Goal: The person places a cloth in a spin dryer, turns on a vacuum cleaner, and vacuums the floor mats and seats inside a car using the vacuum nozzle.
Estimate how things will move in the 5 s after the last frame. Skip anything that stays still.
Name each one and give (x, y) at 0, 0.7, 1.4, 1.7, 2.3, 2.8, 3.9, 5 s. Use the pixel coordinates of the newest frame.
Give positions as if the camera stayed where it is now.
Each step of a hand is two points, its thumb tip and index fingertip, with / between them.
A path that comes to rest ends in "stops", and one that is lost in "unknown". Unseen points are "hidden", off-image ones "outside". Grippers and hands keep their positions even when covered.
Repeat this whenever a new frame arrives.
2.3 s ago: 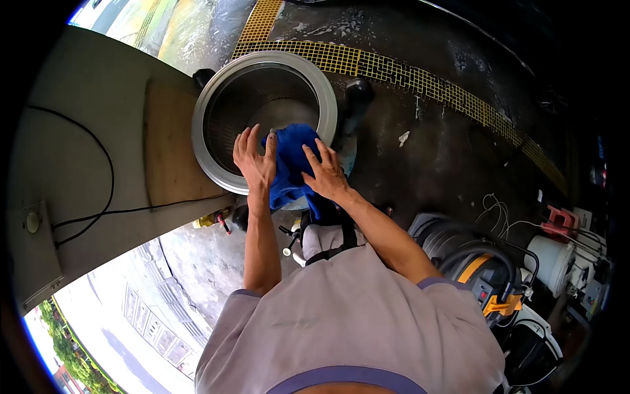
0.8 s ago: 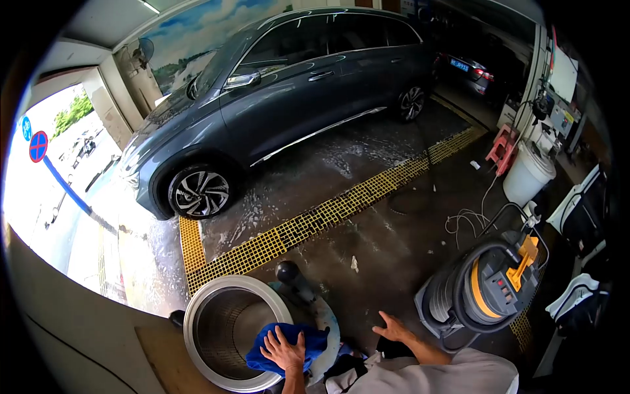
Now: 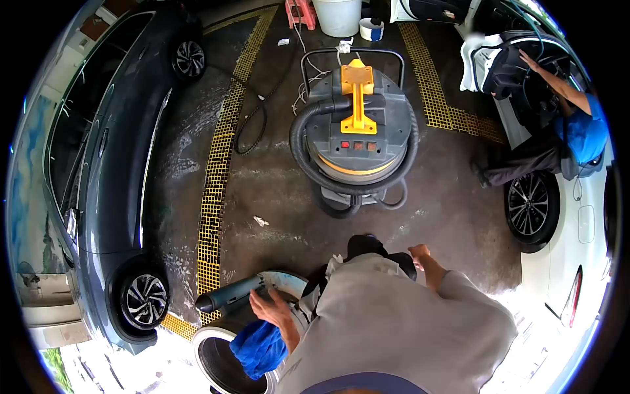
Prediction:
black ribbed vacuum hose with nozzle: (298, 133) (319, 120) (243, 156) (217, 141) (190, 157) (172, 140) (514, 163) (466, 202)
left hand: (271, 287)/(250, 288) (321, 116)/(312, 100) (227, 120)/(239, 115) (183, 60)/(205, 39) (106, 165)/(114, 147) (114, 145)/(123, 141) (382, 129)/(385, 98) (356, 147)/(383, 117)
right hand: (406, 245)/(410, 248) (348, 115)/(363, 101) (383, 123)/(398, 120) (404, 166)/(388, 165) (431, 33)/(429, 38) (232, 49)/(236, 33) (539, 183)/(503, 133) (483, 187)/(467, 169)

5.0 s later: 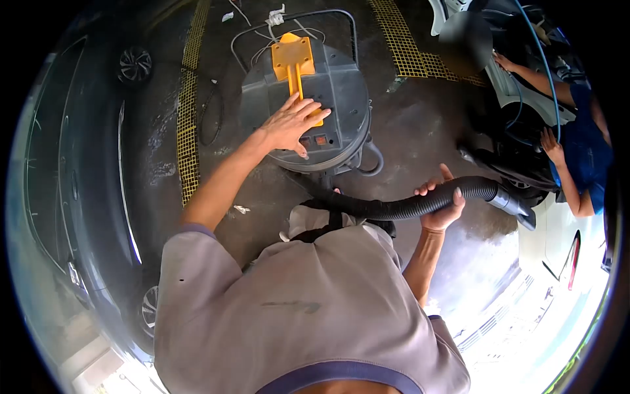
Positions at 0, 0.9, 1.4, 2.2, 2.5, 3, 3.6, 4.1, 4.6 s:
grey canister vacuum cleaner with yellow handle: (305, 108) (305, 95) (301, 92) (308, 91) (312, 89) (318, 97) (310, 94) (321, 65) (321, 45)
black ribbed vacuum hose with nozzle: (441, 196) (368, 114) (366, 101) (378, 88) (377, 70) (358, 39) (311, 23) (382, 13) (423, 9)
left hand: (304, 148)/(329, 107) (301, 142)/(329, 106) (328, 135)/(337, 98) (231, 44)/(221, 44) (220, 62)/(212, 67) (221, 133)/(217, 140) (257, 138)/(232, 143) (358, 60)/(330, 43) (358, 60)/(329, 42)
right hand: (459, 190)/(441, 163) (346, 112)/(361, 119) (352, 102)/(370, 102) (356, 93)/(376, 93) (359, 77)/(375, 73) (347, 51)/(367, 41) (306, 34)/(318, 22) (369, 4)/(372, 10) outside

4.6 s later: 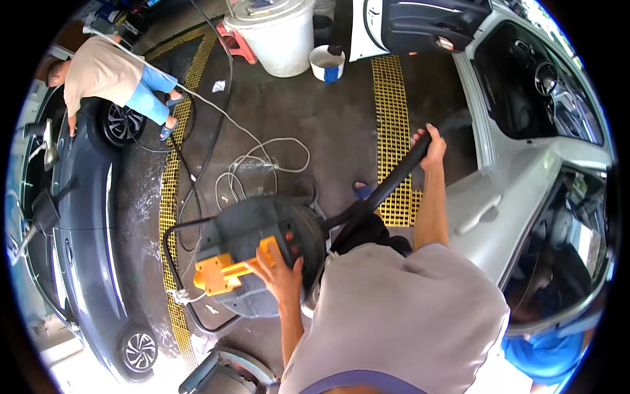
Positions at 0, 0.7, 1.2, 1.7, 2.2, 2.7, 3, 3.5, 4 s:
grey canister vacuum cleaner with yellow handle: (258, 256) (264, 222) (256, 219) (266, 202) (253, 273) stops
black ribbed vacuum hose with nozzle: (408, 165) (402, 133) (399, 122) (429, 100) (472, 60) (486, 40) (502, 40) (528, 67) (509, 83)
left hand: (301, 260)/(270, 242) (285, 237)/(255, 237) (286, 232)/(255, 231) (310, 192)/(287, 190) (435, 87)/(428, 84) (423, 27)/(426, 17) (451, 26)/(454, 17) (510, 68)/(507, 66) (489, 74)/(487, 72)
right hand: (427, 122)/(427, 126) (421, 116)/(417, 120) (409, 85)/(406, 93) (442, 63)/(435, 66) (491, 47)/(480, 41) (509, 46)/(510, 51) (533, 59)/(528, 52) (544, 71)/(540, 62) (519, 78)/(518, 84)

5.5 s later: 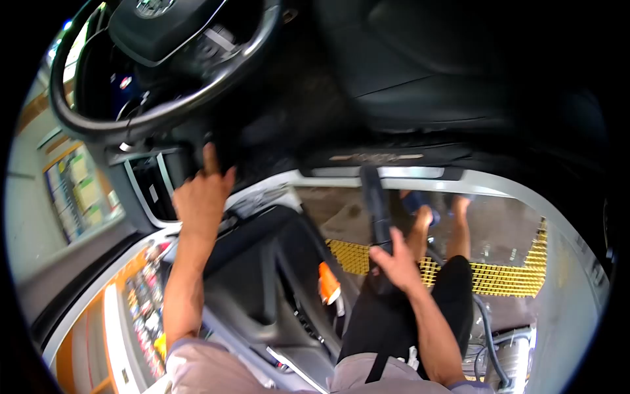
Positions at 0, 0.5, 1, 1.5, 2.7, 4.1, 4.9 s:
black ribbed vacuum hose with nozzle: (380, 227) (366, 230) (365, 222) (355, 191) (338, 117) (280, 93) (271, 103)
left hand: (230, 169)/(207, 143) (234, 162)/(209, 144) (235, 156)/(209, 146) (237, 152)/(210, 146) (313, 143)/(309, 140) (313, 155)/(306, 150) (310, 160)/(303, 156)
right hand: (372, 248)/(386, 229) (364, 239)/(380, 224) (363, 230)/(375, 217) (347, 192)/(367, 168) (329, 126)/(342, 112) (276, 77)/(282, 67) (271, 110)/(273, 100)

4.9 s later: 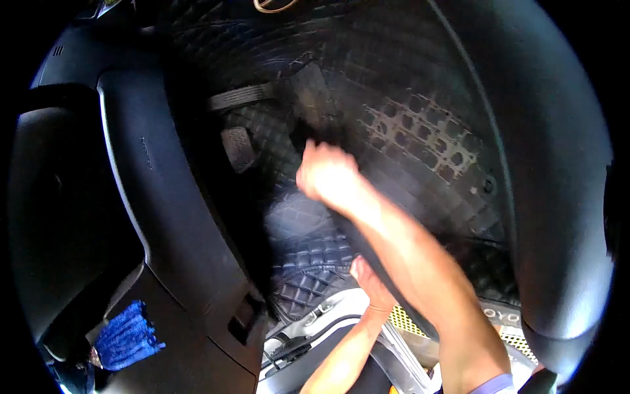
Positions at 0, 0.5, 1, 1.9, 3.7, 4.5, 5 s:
black ribbed vacuum hose with nozzle: (310, 153) (313, 173) (337, 118) (381, 85) (374, 169) (307, 160) (315, 175)
left hand: (395, 264)/(381, 252) (397, 261)/(389, 251) (395, 264)/(387, 255) (393, 262)/(389, 252) (396, 258)/(393, 246) (392, 265)/(387, 251) (397, 268)/(384, 253)
right hand: (311, 169)/(314, 143) (315, 180)/(323, 138) (326, 137)/(344, 92) (349, 64)/(391, 33) (346, 115)/(360, 95) (307, 183)/(308, 154) (320, 190)/(318, 164)

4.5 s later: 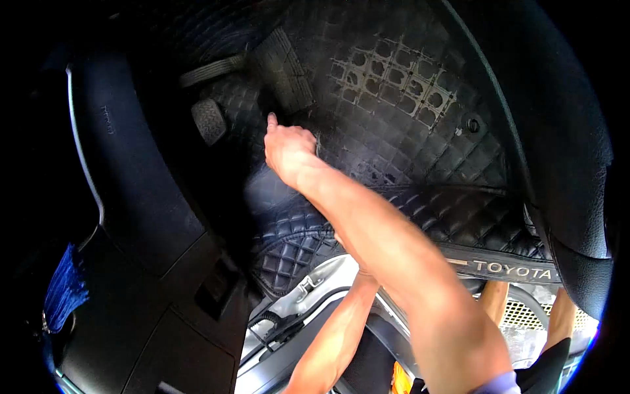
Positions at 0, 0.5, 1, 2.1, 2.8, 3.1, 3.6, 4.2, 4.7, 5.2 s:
black ribbed vacuum hose with nozzle: (276, 123) (285, 137) (273, 149) (379, 74) (317, 120) (332, 189) (319, 100) (310, 149) (366, 189) (404, 165)
right hand: (277, 145)/(276, 117) (291, 150)/(287, 126) (264, 151)/(272, 123) (358, 76)/(388, 47) (316, 142)/(326, 108) (296, 143)/(306, 130) (309, 115)/(316, 71) (308, 162)/(309, 129) (324, 136)/(331, 97) (357, 116)/(383, 57)

